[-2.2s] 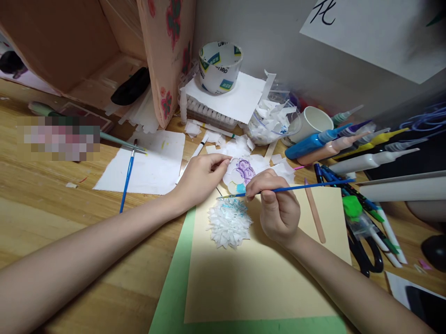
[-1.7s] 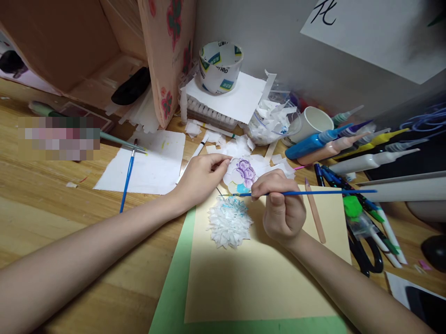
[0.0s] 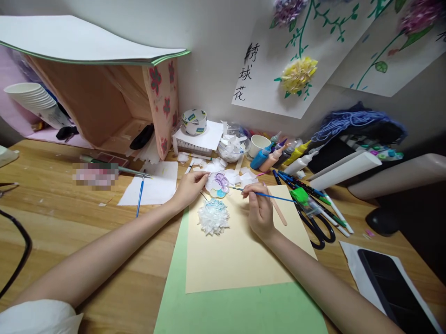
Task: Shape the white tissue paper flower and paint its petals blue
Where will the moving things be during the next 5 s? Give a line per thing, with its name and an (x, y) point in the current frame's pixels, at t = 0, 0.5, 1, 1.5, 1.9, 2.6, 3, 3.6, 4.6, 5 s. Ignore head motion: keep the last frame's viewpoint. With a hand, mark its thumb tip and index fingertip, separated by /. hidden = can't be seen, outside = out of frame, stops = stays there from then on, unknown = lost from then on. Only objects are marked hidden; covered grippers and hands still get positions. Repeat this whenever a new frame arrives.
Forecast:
thin blue paintbrush: (261, 194) (256, 191) (256, 190) (260, 192) (247, 197) (227, 182) (222, 183) (222, 185) (226, 185) (227, 184)
right hand: (251, 193)/(244, 194) (250, 191)/(241, 194) (250, 190)/(241, 195) (257, 191)/(248, 194) (241, 198)/(235, 197) (228, 179)/(221, 185) (224, 180)/(218, 188) (223, 183)/(217, 191) (228, 181)/(221, 188) (230, 179)/(224, 186)

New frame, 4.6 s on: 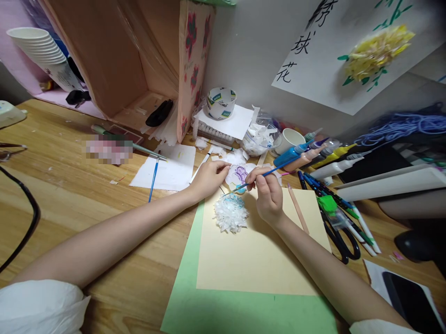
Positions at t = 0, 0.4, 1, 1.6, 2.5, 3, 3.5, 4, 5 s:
thin blue paintbrush: (255, 180) (256, 179) (255, 176) (256, 177) (258, 178) (257, 179) (252, 181) (270, 173) (263, 192)
right hand: (258, 176)/(247, 183) (261, 175)/(250, 182) (257, 173)/(248, 179) (261, 172)/(251, 180) (262, 173)/(252, 180) (258, 177)/(248, 183) (256, 178)/(246, 186) (273, 170)/(262, 178) (254, 193)/(245, 200)

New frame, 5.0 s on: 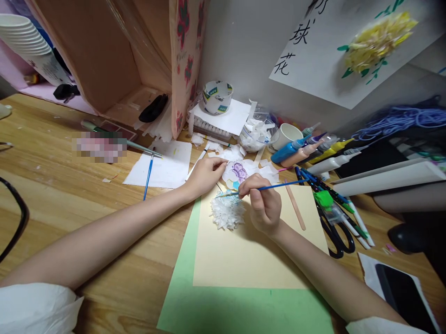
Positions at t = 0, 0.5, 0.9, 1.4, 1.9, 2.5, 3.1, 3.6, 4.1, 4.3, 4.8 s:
thin blue paintbrush: (259, 188) (250, 191) (254, 188) (251, 189) (249, 186) (246, 180) stops
right hand: (251, 190)/(241, 197) (245, 192)/(235, 198) (246, 191)/(236, 197) (245, 192)/(234, 198) (243, 188)/(233, 195) (244, 180)/(234, 187) (242, 181)/(233, 189) (245, 179)/(235, 185) stops

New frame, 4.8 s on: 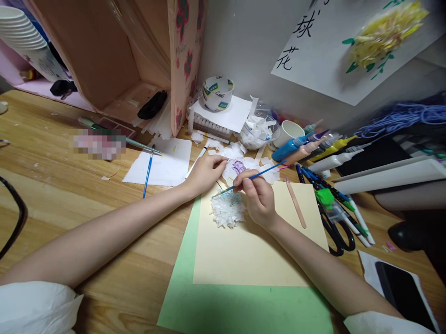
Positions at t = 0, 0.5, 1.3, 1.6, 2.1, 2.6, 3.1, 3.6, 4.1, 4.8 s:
thin blue paintbrush: (249, 178) (269, 168) (264, 194) (265, 194) (268, 190) (263, 189) (262, 190) (264, 191) (285, 179) (287, 178)
right hand: (247, 179)/(236, 186) (264, 169)/(253, 176) (251, 196)/(241, 201) (253, 194)/(242, 200) (256, 192)/(245, 200) (254, 190)/(243, 197) (252, 191)/(242, 198) (252, 193)/(241, 198) (276, 177)/(261, 186) (279, 177)/(265, 182)

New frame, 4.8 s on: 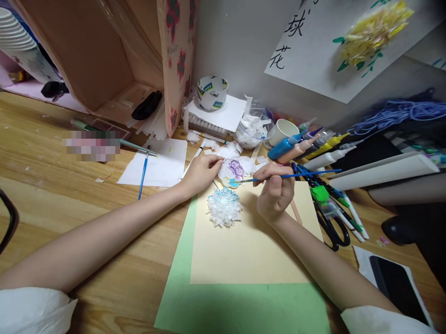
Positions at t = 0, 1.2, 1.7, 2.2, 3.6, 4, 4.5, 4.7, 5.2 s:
thin blue paintbrush: (281, 176) (250, 197) (248, 188) (249, 186) (251, 188) (251, 186) (251, 185) (252, 186) (247, 187)
right hand: (272, 176)/(259, 181) (239, 199)/(230, 204) (241, 191)/(232, 198) (244, 189)/(232, 196) (244, 190)/(232, 198) (244, 188)/(233, 195) (245, 187)/(233, 194) (246, 186)/(235, 194) (242, 189)/(230, 197)

